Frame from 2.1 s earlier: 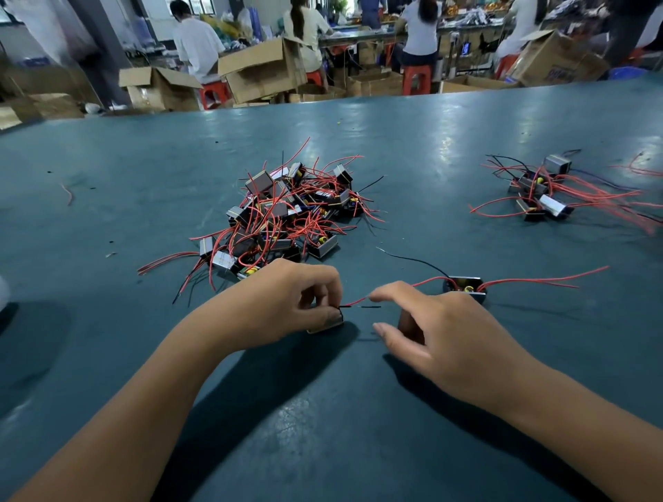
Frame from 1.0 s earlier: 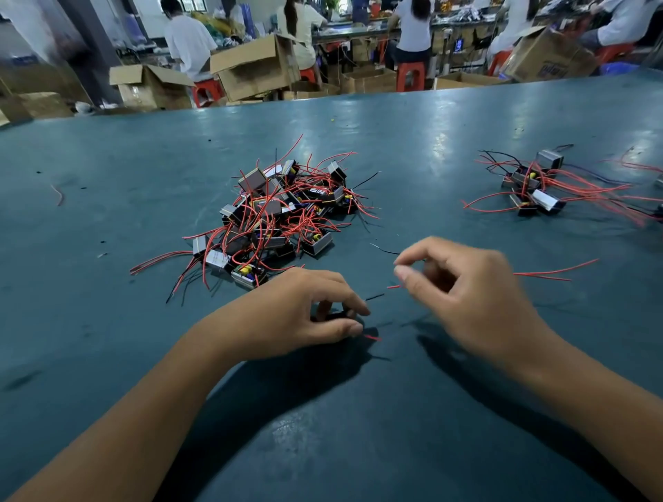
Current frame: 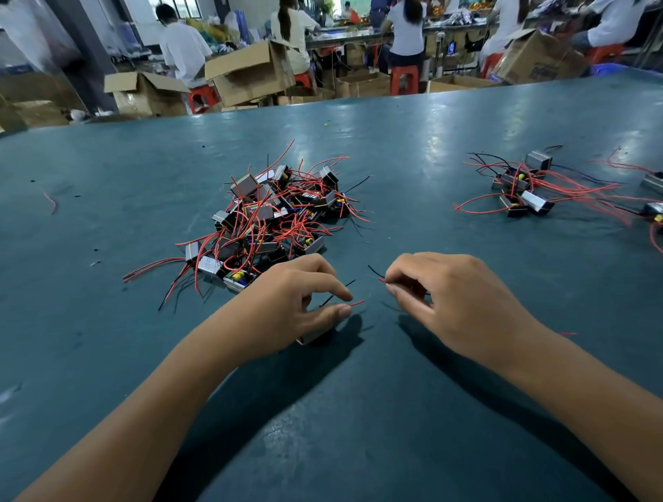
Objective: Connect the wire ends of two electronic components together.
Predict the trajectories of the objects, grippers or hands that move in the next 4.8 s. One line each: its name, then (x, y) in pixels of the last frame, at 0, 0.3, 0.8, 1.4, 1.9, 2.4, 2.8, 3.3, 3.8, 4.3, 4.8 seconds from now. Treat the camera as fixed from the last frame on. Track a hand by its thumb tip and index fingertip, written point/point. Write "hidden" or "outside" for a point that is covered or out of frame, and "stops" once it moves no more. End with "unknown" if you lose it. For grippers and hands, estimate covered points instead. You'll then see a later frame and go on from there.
small electronic module with red and black wires: (314, 333) (321, 317) (309, 308) (319, 320) (335, 320) (337, 335) (342, 333) (345, 334) (345, 334) (345, 328) (344, 327)
small electronic module with red and black wires: (425, 294) (430, 285) (439, 271) (442, 316) (444, 321) hidden hidden hidden hidden hidden hidden
left hand: (353, 307)/(353, 298) (359, 306)/(352, 290) (321, 316)/(331, 311) (348, 332)/(342, 328) (359, 320)/(367, 320) (363, 299)/(361, 308) (368, 295)/(366, 304) (370, 298)/(370, 307) (373, 300)/(369, 309) (365, 287)/(365, 286) (368, 281)/(370, 276)
right hand: (390, 285)/(396, 289) (396, 273)/(401, 277) (406, 264)/(413, 270) (399, 269)/(402, 281) (399, 269)/(402, 282) (392, 278)/(389, 284) (381, 285)/(379, 291) (373, 283)/(382, 292) (373, 284)/(382, 292) (374, 283)/(382, 295) (371, 300)/(380, 308)

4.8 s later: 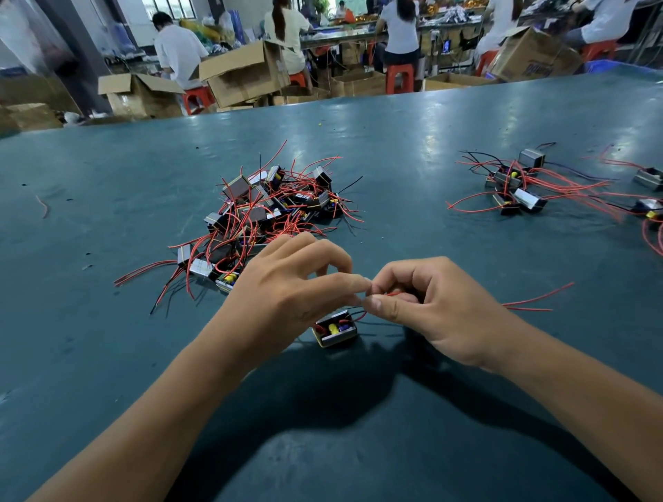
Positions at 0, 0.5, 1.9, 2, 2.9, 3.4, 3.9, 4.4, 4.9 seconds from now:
left hand: (359, 283)/(362, 277) (344, 277)/(362, 285) (354, 282)/(355, 289) (348, 290)/(355, 289) (354, 286)/(369, 281) (353, 289)/(357, 292) (370, 293)/(357, 310) (357, 293)/(371, 290) (355, 290)/(372, 269)
right hand: (363, 302)/(372, 310) (364, 305)/(373, 316) (371, 294)/(380, 303) (370, 293)/(379, 304) (372, 298)/(374, 310) (367, 306)/(374, 316) (369, 301)/(379, 308) (376, 285)/(383, 296) (374, 289)/(381, 299)

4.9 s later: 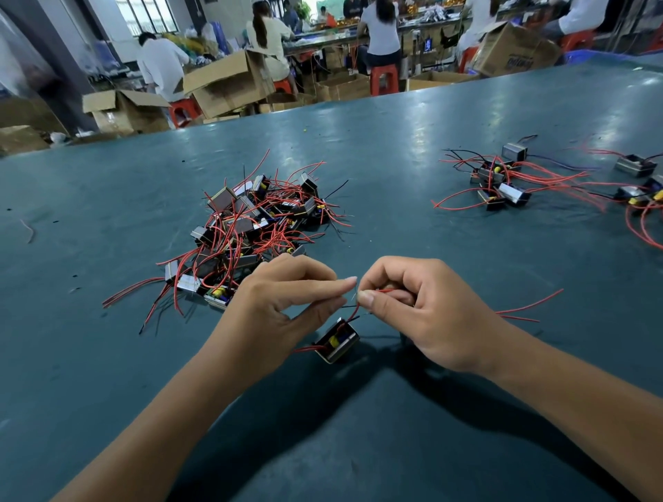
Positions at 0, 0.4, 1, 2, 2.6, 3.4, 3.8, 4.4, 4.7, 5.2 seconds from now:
small electronic module with red and black wires: (336, 341) (335, 341) (330, 344) (338, 342) (334, 346) (331, 346) (334, 344) (337, 352) (338, 361) (339, 353)
small electronic module with red and black wires: hidden hidden hidden hidden (414, 326) (436, 338) (426, 335) (425, 342) (419, 341) (411, 335)
left hand: (341, 298)/(356, 275) (352, 302)/(351, 289) (346, 286)/(343, 290) (347, 293)/(347, 303) (341, 289)/(340, 313) (345, 314)/(337, 322) (346, 311)/(342, 313) (350, 297)/(346, 307) (349, 291)/(349, 297) (353, 289)/(354, 297)
right hand: (359, 296)/(366, 305) (355, 301)/(363, 311) (353, 301)/(361, 312) (359, 289)/(368, 301) (366, 278)/(370, 299) (377, 290)/(377, 293) (372, 303)/(377, 310) (370, 283)/(362, 290) (364, 284)/(358, 293) (359, 278)/(358, 289)

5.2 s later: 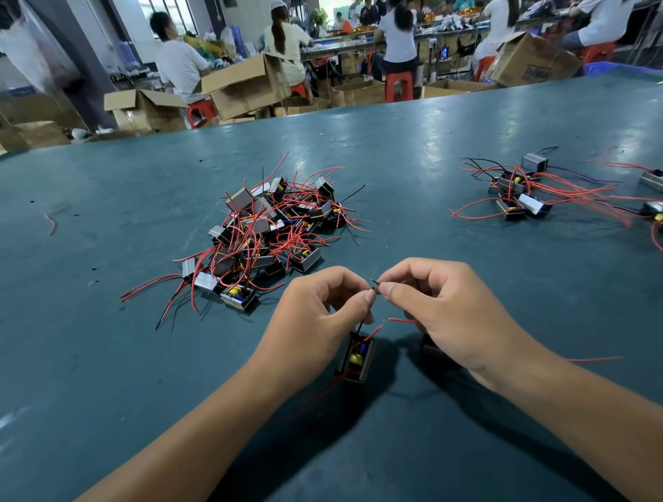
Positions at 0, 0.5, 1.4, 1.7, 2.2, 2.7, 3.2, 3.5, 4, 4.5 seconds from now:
left hand: (373, 294)/(373, 302) (379, 295)/(371, 300) (355, 282)/(364, 263) (363, 293)/(367, 283) (364, 300)/(362, 295) (372, 299)/(370, 301) (364, 289)/(366, 281) (361, 285)/(363, 278) (361, 288)/(355, 282) (373, 295)/(367, 312)
right hand: (379, 283)/(378, 294) (377, 282)/(380, 295) (379, 285)/(385, 296) (374, 301)/(379, 311) (372, 308)/(380, 318) (382, 290)/(390, 303) (381, 296)/(390, 309) (381, 295)/(389, 307) (379, 302)/(387, 315) (382, 299)/(388, 307)

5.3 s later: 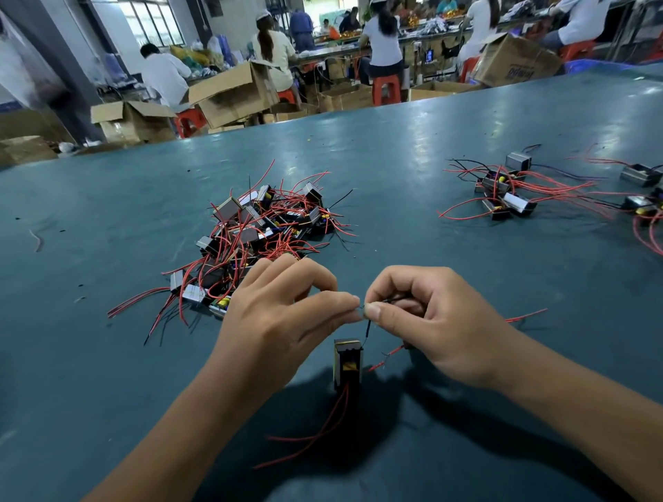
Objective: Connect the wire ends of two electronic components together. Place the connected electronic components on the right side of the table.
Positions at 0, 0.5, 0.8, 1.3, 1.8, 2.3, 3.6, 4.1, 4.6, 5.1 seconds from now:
small electronic module with red and black wires: (348, 363) (348, 360) (349, 362) (349, 356) (346, 352) (339, 349) (346, 352) (345, 350) (360, 346) (367, 343)
small electronic module with red and black wires: hidden hidden hidden hidden (415, 326) (411, 334) hidden (438, 324) (409, 324) (385, 331)
left hand: (355, 299)/(346, 296) (360, 302)/(362, 323) (355, 308)/(355, 329) (376, 320)/(367, 323) (364, 317)/(358, 318) (361, 307)/(358, 310) (359, 314)/(353, 321) (334, 335)/(323, 335) (364, 342)/(342, 330) (373, 338)/(351, 332)
right hand: (365, 306)/(372, 318) (366, 309)/(374, 318) (364, 312)/(372, 321) (368, 294)/(378, 309) (374, 286)/(382, 299) (370, 293)/(378, 308) (381, 295)/(386, 297) (421, 323)/(417, 291) (384, 320)/(405, 305) (365, 319)/(382, 317)

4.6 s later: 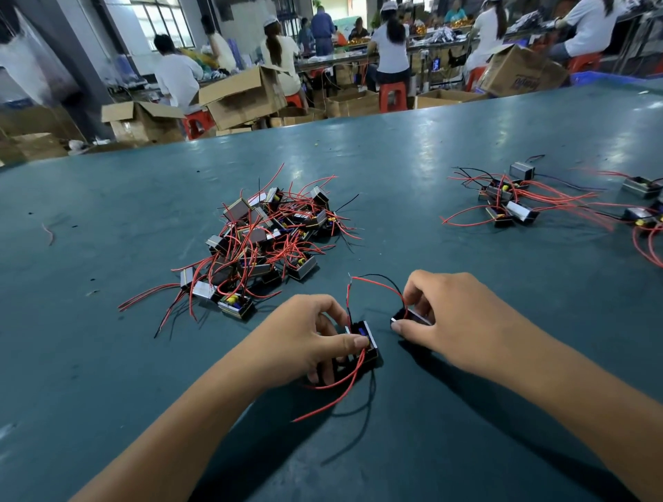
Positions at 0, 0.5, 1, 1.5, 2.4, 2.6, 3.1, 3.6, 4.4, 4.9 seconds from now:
small electronic module with red and black wires: (364, 343) (371, 340) (396, 330) (470, 222) (469, 205) stops
small electronic module with red and black wires: (411, 322) (388, 328) (409, 316) (485, 212) (490, 187) stops
small electronic module with red and black wires: (301, 266) (301, 266) (301, 266) (301, 266) (302, 260) (330, 249) (379, 298) (385, 303) (389, 300) (396, 296)
small electronic module with red and black wires: (236, 304) (236, 304) (236, 304) (236, 304) (236, 304) (236, 304) (236, 304) (241, 298) (245, 299) (320, 329)
left hand: (367, 340)/(346, 328) (376, 337)/(354, 330) (371, 327)/(370, 339) (342, 300)/(343, 311) (320, 288)/(323, 292) (316, 290)/(317, 298) (291, 281)/(298, 280) (234, 313)/(257, 289) (248, 296)/(248, 295) (306, 341)/(307, 332)
right hand: (387, 320)/(408, 305) (369, 318)/(385, 317) (389, 334)/(398, 303) (457, 225)/(487, 213) (302, 265)/(309, 240) (320, 256)/(332, 225) (378, 314)/(374, 284) (378, 320)/(375, 282) (379, 313)/(379, 277) (387, 308)/(386, 273)

